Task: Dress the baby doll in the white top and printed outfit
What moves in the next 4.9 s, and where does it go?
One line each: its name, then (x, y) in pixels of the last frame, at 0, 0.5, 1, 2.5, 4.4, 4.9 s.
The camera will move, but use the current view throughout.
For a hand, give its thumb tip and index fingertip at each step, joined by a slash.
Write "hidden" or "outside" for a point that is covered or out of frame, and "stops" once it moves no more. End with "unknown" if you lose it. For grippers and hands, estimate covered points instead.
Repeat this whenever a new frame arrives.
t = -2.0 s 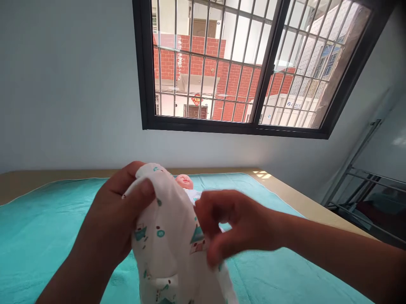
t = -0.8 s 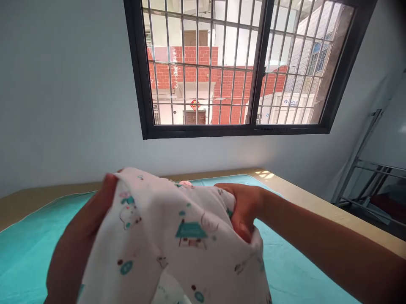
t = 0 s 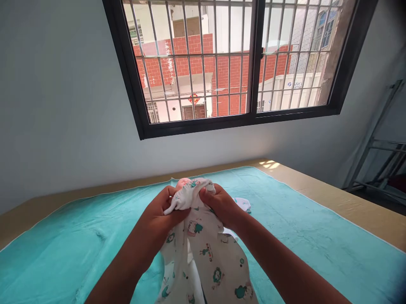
white printed baby pants: (200, 241) (200, 254) (206, 255) (209, 260) (213, 247) (210, 251)
left hand: (194, 201)/(188, 206) (193, 204)/(189, 216) (200, 203)/(196, 216) (208, 209)/(216, 211) (208, 232)/(213, 221) (209, 208)/(209, 206)
right hand: (201, 188)/(194, 200) (213, 200)/(217, 214) (221, 215)/(222, 237) (222, 204)/(208, 215) (221, 203)/(204, 212) (226, 221)/(204, 224)

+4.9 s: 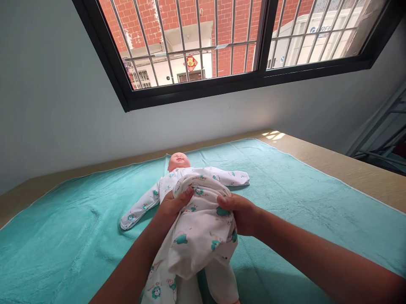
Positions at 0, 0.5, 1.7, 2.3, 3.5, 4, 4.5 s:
white printed baby pants: (197, 232) (198, 243) (196, 232) (195, 228) (202, 249) outside outside
left hand: (198, 185)/(201, 181) (214, 200)/(213, 205) (191, 193)/(205, 188) (202, 199)/(203, 196) (210, 244)/(214, 245) unknown
right hand: (217, 201)/(192, 202) (217, 261)/(197, 252) (230, 221)/(190, 208) (208, 189)/(194, 192) (209, 275)/(196, 230) outside outside

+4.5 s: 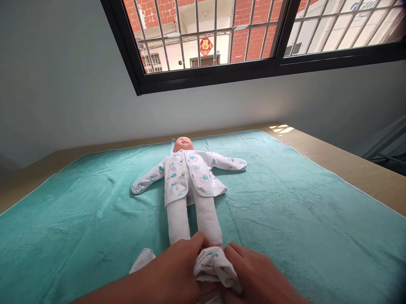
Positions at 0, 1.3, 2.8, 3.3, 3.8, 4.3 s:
white printed baby pants: (213, 270) (211, 240) (188, 210) (182, 217) (185, 215) (191, 217)
left hand: (220, 289)/(219, 262) (208, 244)/(209, 233) (176, 206)/(182, 199) (169, 195)/(176, 201) (170, 195)/(181, 198) (178, 222)/(190, 215)
right hand: (229, 292)/(222, 276) (239, 234)/(237, 230) (187, 196)/(185, 192) (187, 226)/(184, 219) (182, 203)/(179, 205) (183, 193)/(182, 204)

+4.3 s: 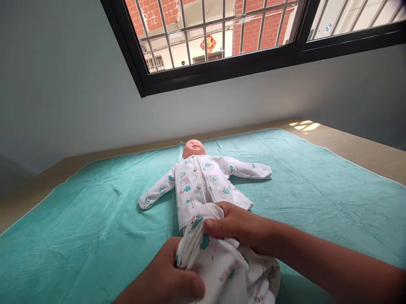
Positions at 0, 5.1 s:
right hand: (206, 229)/(202, 239) (194, 168)/(191, 167)

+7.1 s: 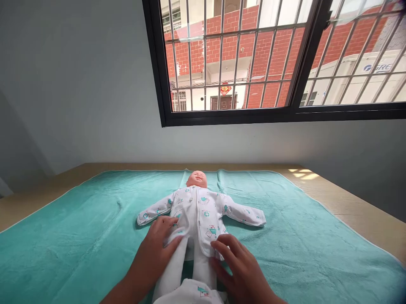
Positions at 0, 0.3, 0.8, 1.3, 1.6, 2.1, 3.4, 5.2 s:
white printed baby pants: (190, 294) (190, 294) (190, 294) (190, 294) (190, 294) (190, 294) outside (197, 281)
left hand: (177, 235)/(179, 224) (148, 218)/(148, 220) (153, 232)/(155, 217) (151, 233)/(160, 226) (164, 244)/(165, 258) (152, 242)/(157, 249) outside unknown
right hand: (218, 257)/(210, 247) (240, 224)/(242, 231) (258, 232)/(269, 243) (253, 232)/(258, 237) (231, 263)/(226, 263) (235, 252)/(237, 260) (221, 285)/(209, 276) (206, 277)/(212, 282)

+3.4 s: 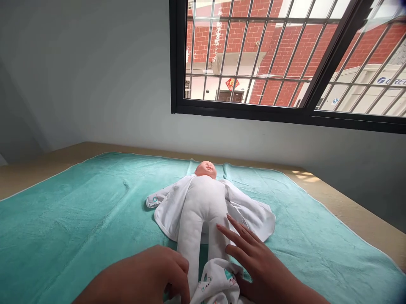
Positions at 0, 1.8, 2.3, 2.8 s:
white printed baby pants: (216, 285) (218, 262) (218, 267) (207, 262)
right hand: (238, 268)/(227, 259) (226, 260)/(231, 265) (221, 269)/(225, 273) (227, 260)/(226, 258)

